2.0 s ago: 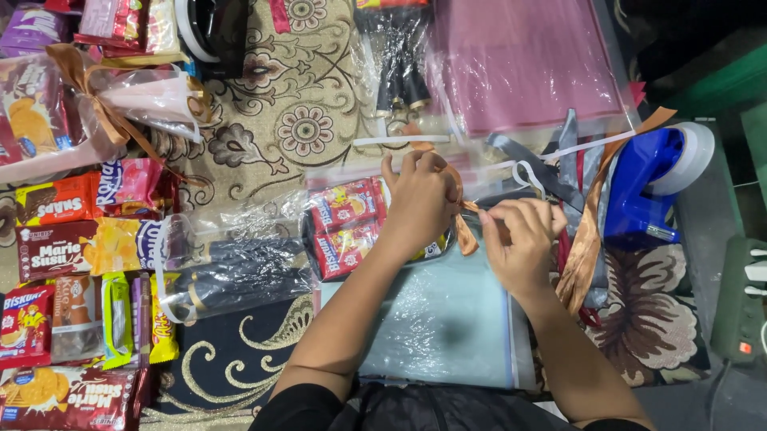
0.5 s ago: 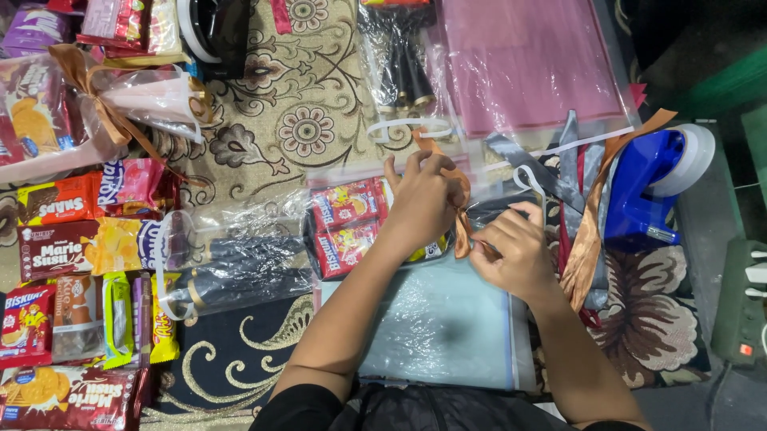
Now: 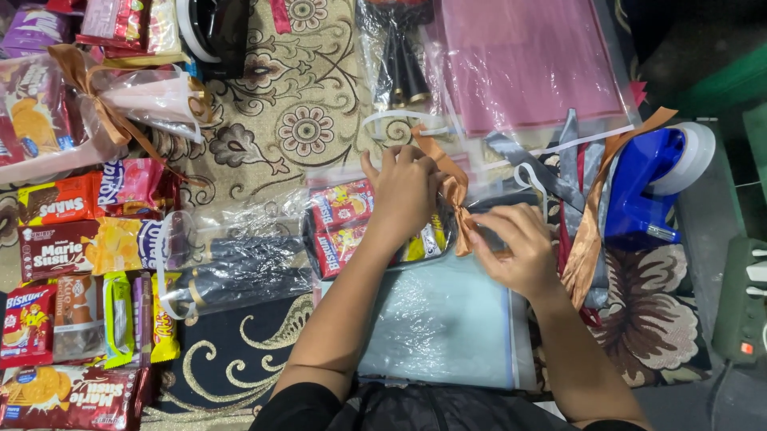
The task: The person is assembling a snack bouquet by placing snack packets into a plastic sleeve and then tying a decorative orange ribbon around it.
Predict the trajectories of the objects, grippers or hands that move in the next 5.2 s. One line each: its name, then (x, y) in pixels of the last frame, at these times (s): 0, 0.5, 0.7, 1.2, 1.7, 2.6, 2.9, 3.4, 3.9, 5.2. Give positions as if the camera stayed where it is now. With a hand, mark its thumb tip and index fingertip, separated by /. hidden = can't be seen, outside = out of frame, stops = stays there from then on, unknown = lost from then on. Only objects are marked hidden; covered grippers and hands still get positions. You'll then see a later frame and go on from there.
left hand: (440, 175)/(433, 178) (451, 187)/(446, 182) (452, 179)/(445, 178) (455, 178)/(449, 172) (454, 175)/(447, 169) (449, 195)/(472, 157) (444, 199)/(474, 154) (446, 192)/(451, 130) (438, 184)/(435, 131) (444, 177)/(440, 145)
right hand: (473, 228)/(474, 221) (478, 247)/(455, 232) (469, 240)/(464, 241) (468, 244)/(469, 249) (466, 249)/(469, 259) (484, 210)/(489, 199) (492, 185)/(483, 163) (499, 170)/(489, 137) (452, 188)/(445, 186) (485, 184)/(464, 196)

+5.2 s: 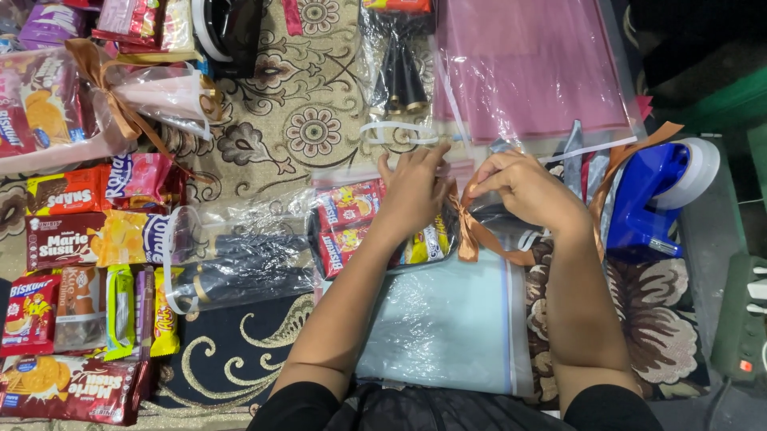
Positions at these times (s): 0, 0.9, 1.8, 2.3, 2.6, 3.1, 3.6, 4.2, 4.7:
left hand: (451, 181)/(448, 149) (448, 194)/(453, 175) (448, 182)/(445, 180) (454, 181)/(453, 178) (456, 180)/(456, 178) (445, 193)/(453, 180) (447, 188)/(454, 181) (446, 192)/(455, 176) (451, 191)/(457, 170)
right hand: (491, 188)/(470, 200) (471, 212)/(467, 208) (484, 183)/(465, 185) (467, 199)/(454, 168) (465, 196)/(452, 162) (475, 188)/(454, 162) (476, 185)/(456, 161) (476, 178)/(459, 156) (474, 174)/(457, 144)

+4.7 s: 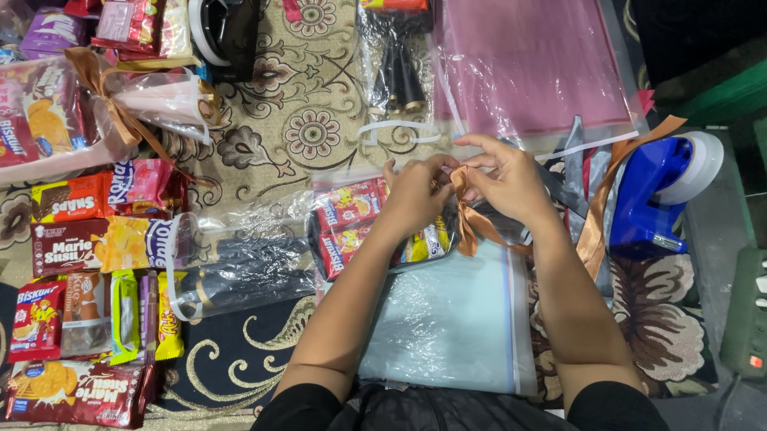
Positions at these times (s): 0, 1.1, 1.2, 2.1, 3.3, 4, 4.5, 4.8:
left hand: (450, 190)/(456, 170) (457, 183)/(452, 146) stops
right hand: (472, 173)/(454, 144) (474, 168)/(457, 140) (473, 169)/(460, 141) (467, 250)/(469, 241) (469, 252)/(481, 248) (466, 253)/(469, 240) stops

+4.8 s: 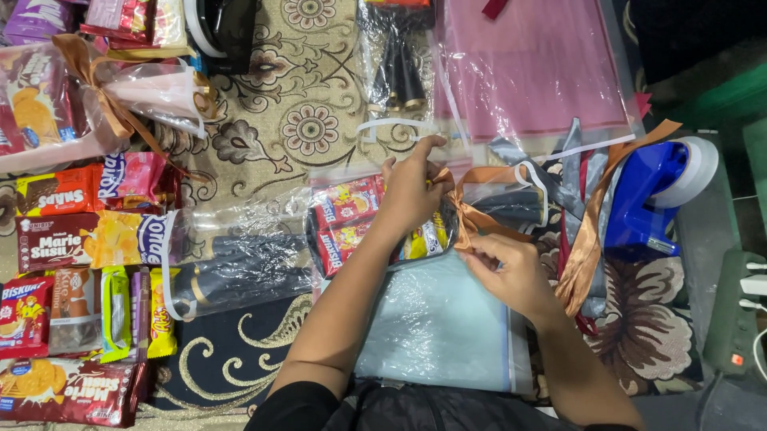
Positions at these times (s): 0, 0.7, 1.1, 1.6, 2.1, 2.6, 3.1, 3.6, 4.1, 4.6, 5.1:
orange satin ribbon: (460, 202) (460, 202) (460, 202) (460, 202) (461, 203) (462, 204) (466, 207) (463, 204) (460, 200) (460, 200) (471, 215)
left hand: (450, 190)/(444, 146) (449, 189)/(445, 147) (449, 189)/(444, 146) (450, 189)/(445, 148) (450, 189)/(445, 149) (453, 181)/(455, 172) (462, 195)/(460, 190) (463, 177)/(462, 165) (446, 176)/(438, 175) (436, 177)/(449, 182) (460, 227)/(474, 216)
right hand: (462, 255)/(462, 246) (461, 252)/(464, 248) (468, 250)/(473, 246) (465, 249)/(470, 244) (472, 254)/(474, 251) (463, 252)/(461, 232) (465, 245)/(466, 245) (461, 248)/(464, 247) (470, 244)/(467, 245) (488, 231)/(495, 214) (476, 236)/(481, 231)

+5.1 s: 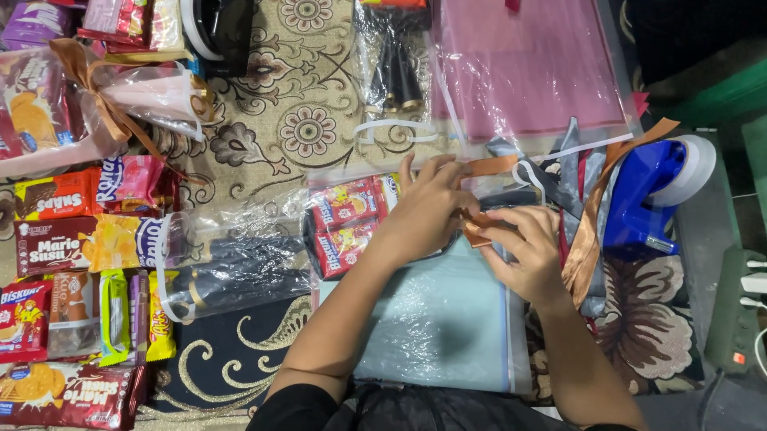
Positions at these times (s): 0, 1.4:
left hand: (458, 227)/(472, 216) (464, 214)/(457, 211)

